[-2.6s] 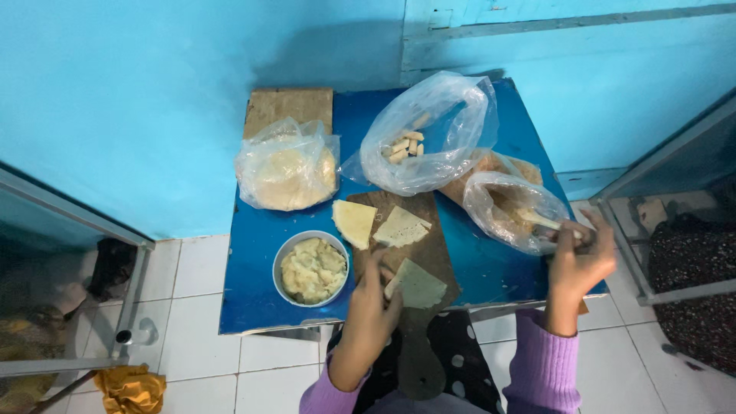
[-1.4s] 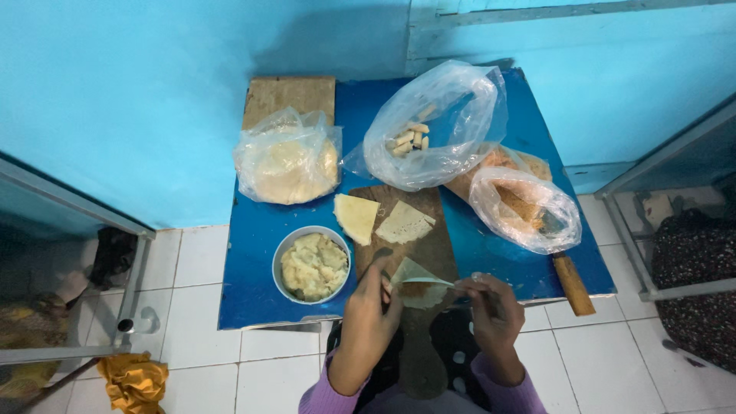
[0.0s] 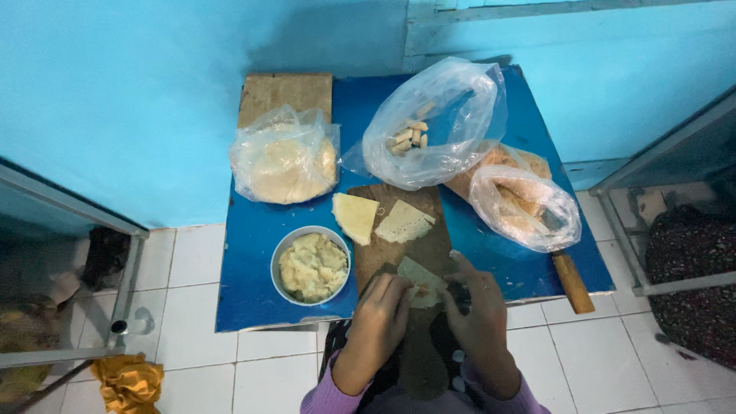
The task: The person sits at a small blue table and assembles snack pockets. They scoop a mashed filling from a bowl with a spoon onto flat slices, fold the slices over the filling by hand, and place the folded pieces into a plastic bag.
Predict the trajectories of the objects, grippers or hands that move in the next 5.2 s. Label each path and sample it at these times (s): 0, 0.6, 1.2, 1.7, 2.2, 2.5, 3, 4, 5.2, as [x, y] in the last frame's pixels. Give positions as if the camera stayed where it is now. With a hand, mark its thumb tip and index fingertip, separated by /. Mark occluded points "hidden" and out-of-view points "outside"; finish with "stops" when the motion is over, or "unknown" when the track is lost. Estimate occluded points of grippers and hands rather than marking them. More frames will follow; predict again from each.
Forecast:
thin triangular pastry wrapper: [420, 284] [421, 282] [412, 275] [412, 275] [412, 274] [410, 274] [410, 266] [397, 251] hidden
left hand: [404, 296]/[408, 286] [409, 298]/[410, 287] [405, 300]/[408, 282] [408, 313]/[409, 291] [399, 297]/[403, 284] [399, 296]/[407, 283] [395, 290]/[407, 279] [397, 269]/[398, 257] [404, 232]/[381, 212]
right hand: [443, 291]/[456, 253] [438, 287]/[459, 243] [417, 301]/[428, 271] [424, 302]/[420, 278] [424, 290]/[423, 275] [423, 293]/[419, 269] [422, 282]/[413, 248] [424, 285]/[410, 253] [516, 214]/[557, 170]

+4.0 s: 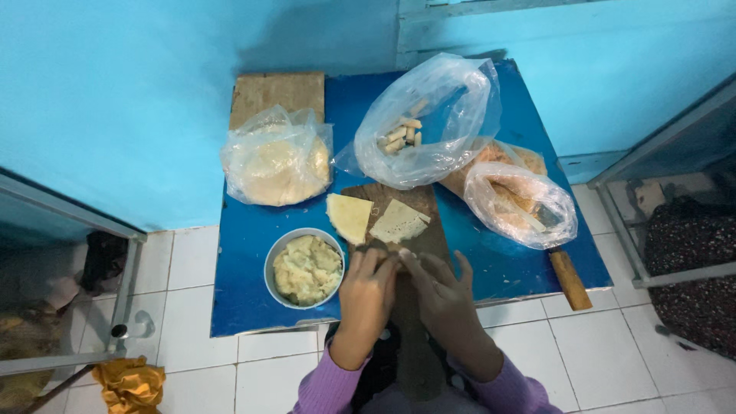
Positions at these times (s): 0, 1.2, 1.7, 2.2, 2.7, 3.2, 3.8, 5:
pale plastic spoon: [528, 209] hidden [524, 210] [525, 207] [561, 221] [454, 269] [428, 278] [547, 218]
thin triangular pastry wrapper: [399, 222] [403, 218] [407, 218] [411, 263] [407, 287] [406, 287] [405, 285] [411, 283]
left hand: [393, 268]/[395, 256] [400, 230]/[377, 211] [390, 222]/[383, 207] [395, 264]/[389, 236] [387, 290]/[382, 269] [389, 297]/[376, 258] [389, 289]/[376, 257] [394, 290]/[383, 259]
right hand: [421, 284]/[406, 252] [512, 211]/[553, 166] [526, 221]/[540, 199] [530, 212]/[539, 191] [575, 224]/[590, 210] [489, 270]/[496, 254] [456, 287]/[471, 270] [560, 232]/[597, 211]

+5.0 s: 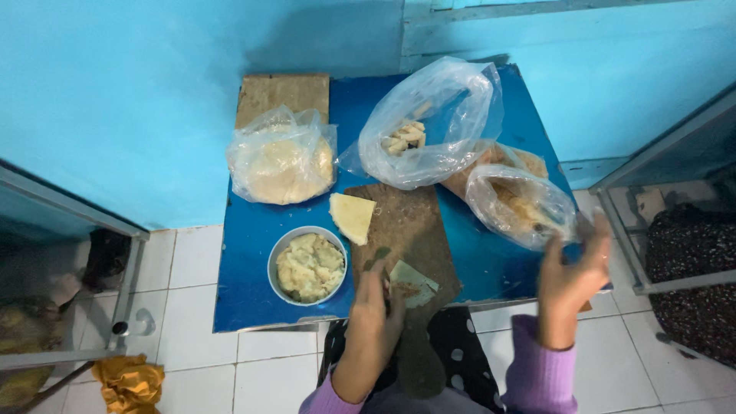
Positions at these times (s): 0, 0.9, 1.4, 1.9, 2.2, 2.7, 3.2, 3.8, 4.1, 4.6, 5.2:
thin triangular pastry wrapper: [412, 284] [412, 283] [404, 278] [405, 278] [405, 280] [405, 279] [405, 277] [405, 273] [400, 271] [394, 263] [408, 270]
left hand: [395, 291]/[384, 259] [400, 303]/[405, 290] [401, 301]/[402, 282] [400, 309]/[404, 291] [403, 316]/[404, 290] [402, 298]/[398, 293] [398, 298]/[402, 288] [394, 289]/[398, 282] [393, 285]/[396, 275] [389, 277]/[391, 269] [408, 282]/[394, 252]
right hand: [560, 236]/[597, 215] [433, 289]/[442, 260] [418, 297]/[424, 279] [422, 314]/[421, 286] [418, 305]/[416, 283] [417, 299]/[417, 286] [411, 297]/[413, 280] [413, 284]/[407, 257] [407, 292]/[403, 266] [415, 274]/[405, 257] [419, 275]/[423, 230]

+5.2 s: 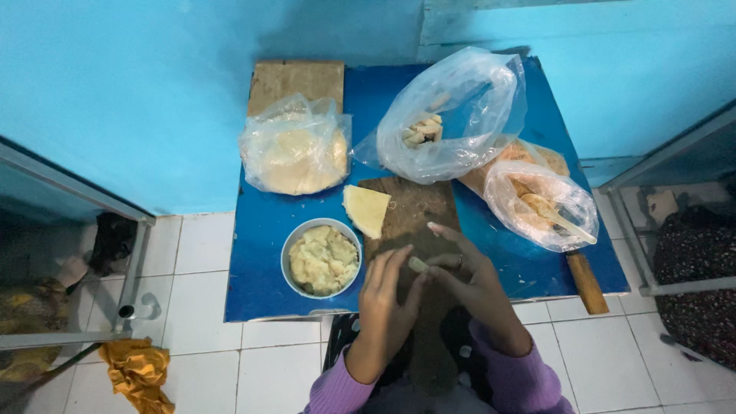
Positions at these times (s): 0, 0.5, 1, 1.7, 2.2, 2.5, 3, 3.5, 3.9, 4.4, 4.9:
thin triangular pastry wrapper: [417, 265] [489, 118] [449, 128] stops
stack of triangular pastry wrappers: [366, 208] [366, 208] [359, 207] [397, 270] [410, 279] [402, 284] [394, 294] [398, 289] [406, 292] [404, 292] [403, 279]
thin triangular pastry wrapper: hidden hidden hidden hidden hidden [425, 275] [446, 194] [418, 215] stops
thin triangular pastry wrapper: hidden hidden hidden hidden hidden hidden hidden hidden [421, 284] [440, 247] [420, 216]
left hand: [420, 278]/[407, 246] [428, 289]/[422, 268] [410, 297]/[408, 288] [404, 287]/[399, 269] [413, 298]/[408, 286] [402, 292]/[401, 265] [388, 302]/[387, 281] [397, 297]/[393, 274] [407, 295]/[402, 294] [397, 288]/[398, 280] [412, 292]/[407, 283]
right hand: [430, 271]/[435, 225] [482, 178]/[527, 127] [371, 233]/[360, 181] [416, 304]/[449, 256] [431, 289]/[460, 240] [441, 279]/[463, 234] [449, 221]/[445, 206] [419, 259]/[433, 211] [427, 285]/[435, 240] [453, 256]/[476, 211] [427, 296]/[445, 262]

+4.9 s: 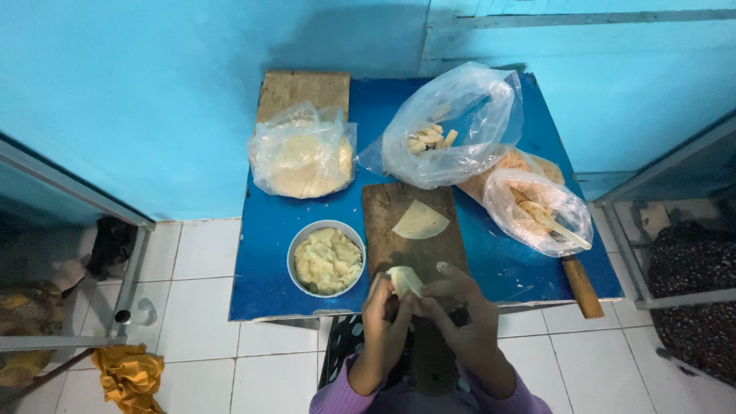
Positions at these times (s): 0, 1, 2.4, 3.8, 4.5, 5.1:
stack of triangular pastry wrappers: [404, 283] [400, 294] [376, 309] [404, 303] [395, 302] [401, 302]
thin triangular pastry wrapper: hidden [424, 282] [415, 222] [419, 231] stops
thin triangular pastry wrapper: hidden hidden hidden [430, 290] [422, 245] [424, 248]
left hand: [412, 297]/[408, 288] [404, 300]/[399, 289] [362, 313]/[359, 292] [403, 304]/[396, 300] [392, 302]/[385, 304] [398, 300]/[393, 303]
right hand: [427, 300]/[445, 266] [434, 296]/[452, 251] [425, 243]/[429, 218] [435, 289]/[443, 255] [435, 258]/[431, 249] [420, 314]/[429, 276]

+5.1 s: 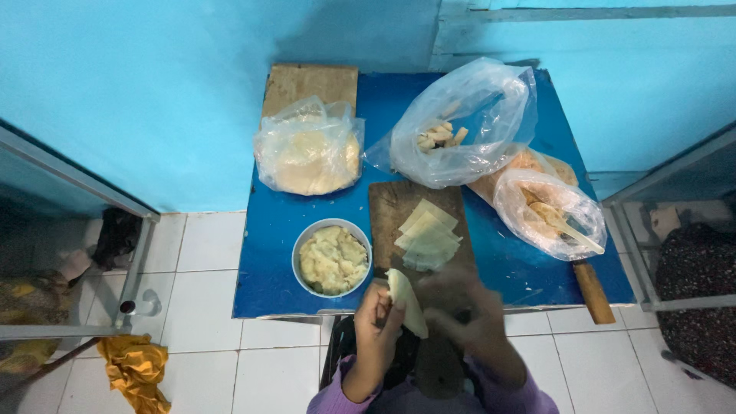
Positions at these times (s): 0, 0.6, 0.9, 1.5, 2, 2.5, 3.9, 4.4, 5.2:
stack of triangular pastry wrappers: [406, 301] [412, 302] [414, 304] [418, 309] [410, 311] [376, 328] [382, 321] [407, 326] [398, 320]
thin triangular pastry wrapper: hidden hidden hidden hidden [426, 304] [439, 313] [439, 260] stops
left hand: [403, 299]/[397, 302] [413, 308]/[405, 305] [415, 310]/[406, 306] [415, 315]/[406, 298] [400, 320]/[400, 306] [355, 330]/[367, 307] [361, 325]/[371, 299] [392, 316]/[399, 313] [380, 319]/[386, 300]
right hand: [424, 314]/[435, 276] [429, 311]/[437, 275] [433, 307]/[445, 275] [439, 299]/[449, 271] [438, 309]/[447, 267] [453, 305]/[443, 260] [429, 316]/[441, 279] [433, 301]/[439, 265] [437, 320]/[449, 283]

